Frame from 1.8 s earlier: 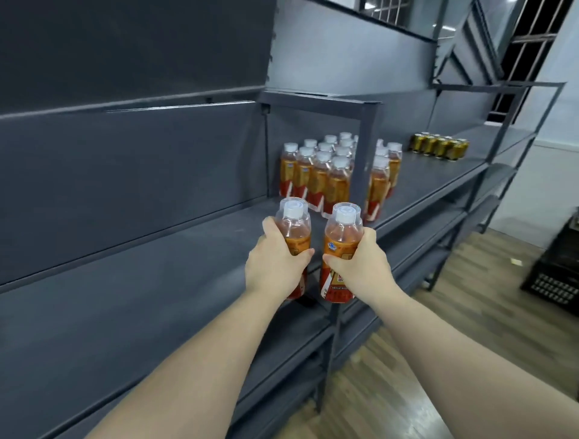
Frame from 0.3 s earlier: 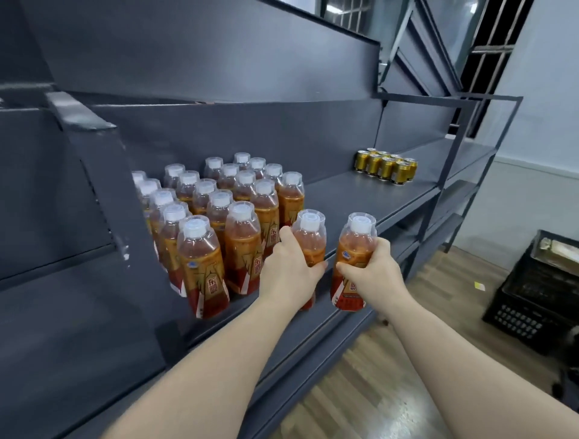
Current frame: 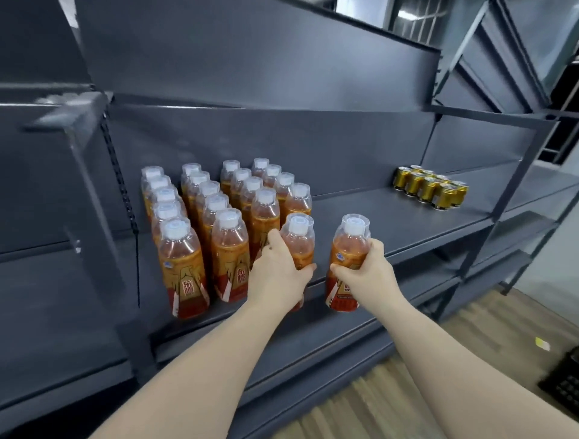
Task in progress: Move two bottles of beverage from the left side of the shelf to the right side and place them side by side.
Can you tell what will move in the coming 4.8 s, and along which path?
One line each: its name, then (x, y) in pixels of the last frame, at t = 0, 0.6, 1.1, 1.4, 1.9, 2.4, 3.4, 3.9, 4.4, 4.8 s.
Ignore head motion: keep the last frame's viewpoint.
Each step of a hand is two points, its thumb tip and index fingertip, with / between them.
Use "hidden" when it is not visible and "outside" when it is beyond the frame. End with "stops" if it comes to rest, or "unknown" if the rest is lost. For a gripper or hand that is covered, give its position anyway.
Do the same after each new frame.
orange drink bottle with clear cap: (297, 259) (292, 243) (277, 243) (279, 242) (274, 243) (274, 244) (274, 245) (278, 243) (278, 248) (278, 248)
orange drink bottle with clear cap: (347, 263) (324, 239) (314, 235) (312, 235) (308, 236) (309, 236) (308, 236) (314, 235) stops
left hand: (313, 259)/(277, 228) (305, 241)/(269, 216) (294, 238)/(255, 221) (296, 236)/(256, 219) (292, 236)/(254, 221) (295, 240)/(255, 223) (296, 241)/(255, 225) (301, 258)/(258, 239) (300, 293)/(268, 267) (172, 397)/(121, 358)
right hand: (333, 264)/(358, 244) (311, 239)/(330, 219) (303, 238)/(319, 217) (301, 237)/(313, 216) (297, 239)/(308, 216) (300, 240)/(310, 218) (300, 243)/(312, 218) (309, 271)/(315, 251) (301, 302)/(304, 272) (171, 407)/(179, 338)

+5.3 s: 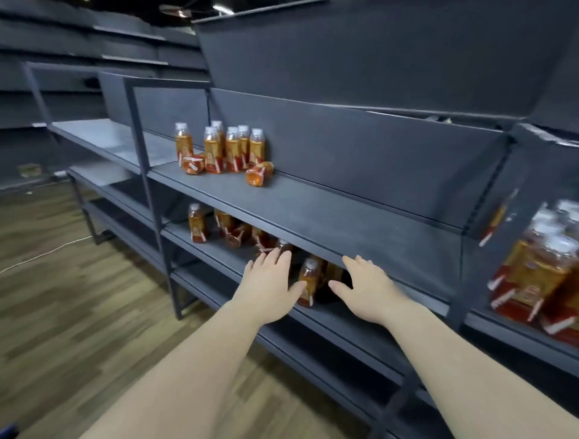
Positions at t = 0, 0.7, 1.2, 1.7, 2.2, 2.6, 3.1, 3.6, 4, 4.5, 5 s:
orange drink bottle with clear cap: (214, 150) (214, 150) (214, 150) (214, 150) (214, 150) (214, 150) (217, 151) (218, 151) (220, 154) (232, 160) (266, 188)
orange drink bottle with clear cap: (233, 149) (233, 149) (233, 149) (233, 149) (233, 149) (233, 149) (236, 152) (236, 154) (236, 157) (244, 166) (279, 199)
left hand: (304, 277)/(290, 249) (222, 215)/(207, 200) (206, 193)/(195, 180) (200, 172)/(193, 161) (209, 154)/(204, 141) (219, 150)/(205, 130) (219, 151)/(207, 131) (219, 149)/(211, 134) (219, 152)/(214, 137) (231, 157)/(227, 138) (263, 187)/(264, 161)
right hand: (331, 277)/(344, 253) (246, 210)/(257, 201) (225, 189)/(237, 180) (214, 170)/(228, 161) (224, 156)/(238, 145) (226, 151)/(245, 139) (224, 147)/(244, 143) (225, 149)/(242, 144) (226, 153)/(240, 147) (233, 161)/(252, 155) (267, 193)/(289, 188)

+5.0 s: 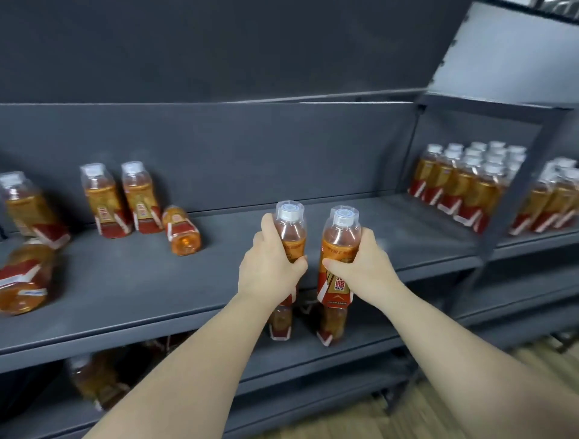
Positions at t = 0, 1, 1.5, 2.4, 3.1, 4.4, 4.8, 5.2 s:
orange drink bottle with clear cap: (289, 251) outside outside outside outside (517, 165) (505, 163) (504, 163)
orange drink bottle with clear cap: (338, 257) outside outside outside outside (534, 164) (523, 163) (519, 163)
left hand: (303, 253)/(272, 214) outside outside outside outside (525, 165)/(511, 151) (513, 165)/(500, 150) (513, 167)/(498, 151)
right hand: (323, 259)/(346, 235) outside outside outside outside (533, 166)/(529, 155) (521, 164)/(518, 153) (519, 169)/(517, 158)

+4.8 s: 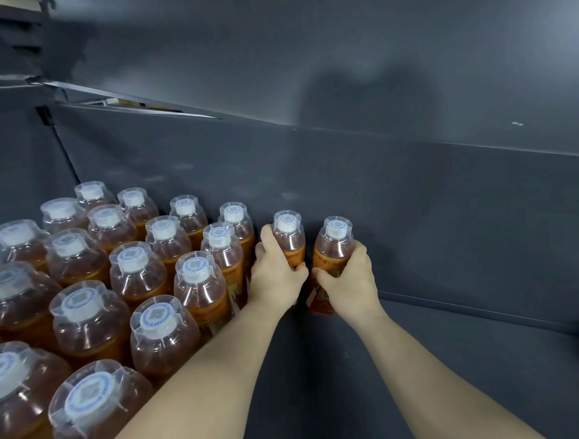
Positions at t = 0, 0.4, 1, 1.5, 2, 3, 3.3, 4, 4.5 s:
left hand: (303, 263)/(271, 224) (303, 267)/(264, 224) (299, 272)/(264, 231) (299, 286)/(257, 250) (315, 318)/(286, 275) outside outside unknown
right hand: (314, 268)/(343, 239) (311, 276)/(347, 249) (313, 278)/(343, 259) (317, 292)/(362, 266) (337, 320)/(358, 293) outside outside unknown

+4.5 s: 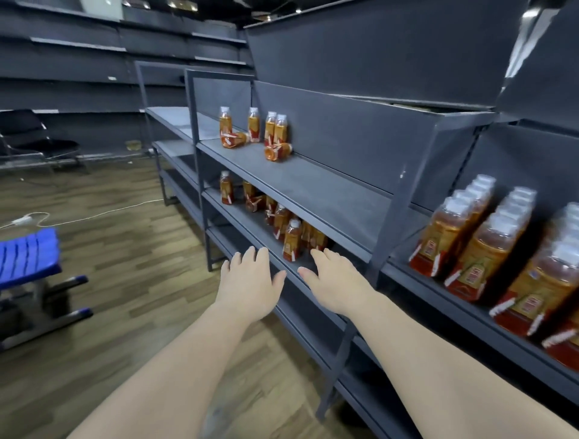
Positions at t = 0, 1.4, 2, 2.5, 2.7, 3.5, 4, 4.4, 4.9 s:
orange drink bottle with clear cap: (271, 129) (271, 129) (271, 129) (271, 129) (271, 129) (271, 127) (269, 127) (259, 127) (242, 128)
orange drink bottle with clear cap: (280, 132) (280, 132) (280, 132) (280, 132) (280, 132) (279, 132) (278, 133) (270, 132) (256, 136)
left hand: (282, 269)/(266, 255) (214, 167)/(206, 162) (235, 147)/(228, 144) (254, 140)/(249, 135) (259, 137)/(255, 130) (274, 133)/(269, 122) (273, 132)/(268, 124) (263, 131)/(259, 122) (248, 132)/(242, 123)
right hand: (302, 266)/(312, 253) (226, 164)/(237, 161) (244, 148)/(253, 146) (262, 136)/(271, 134) (267, 134)/(276, 131) (272, 131)/(288, 129) (273, 131)/(285, 129) (264, 131)/(277, 129) (249, 133)/(265, 131)

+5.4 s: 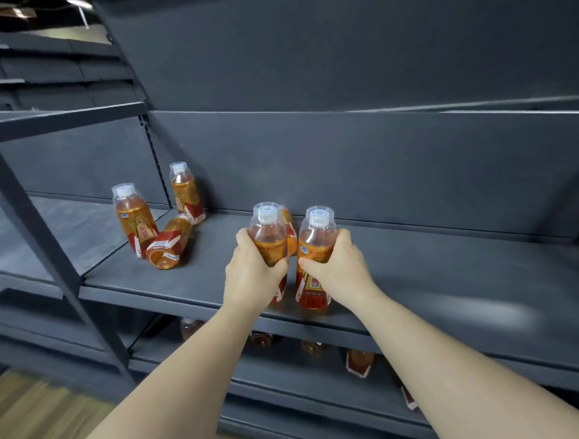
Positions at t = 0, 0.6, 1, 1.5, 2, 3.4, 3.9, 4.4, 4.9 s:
orange drink bottle with clear cap: (269, 252) (391, 275) outside outside outside outside outside outside outside
orange drink bottle with clear cap: (316, 259) (459, 305) outside hidden hidden outside outside outside outside
left hand: (286, 253)/(255, 229) (412, 284)/(380, 248) outside outside unknown
right hand: (300, 256)/(327, 233) (436, 297)/(483, 281) outside unknown

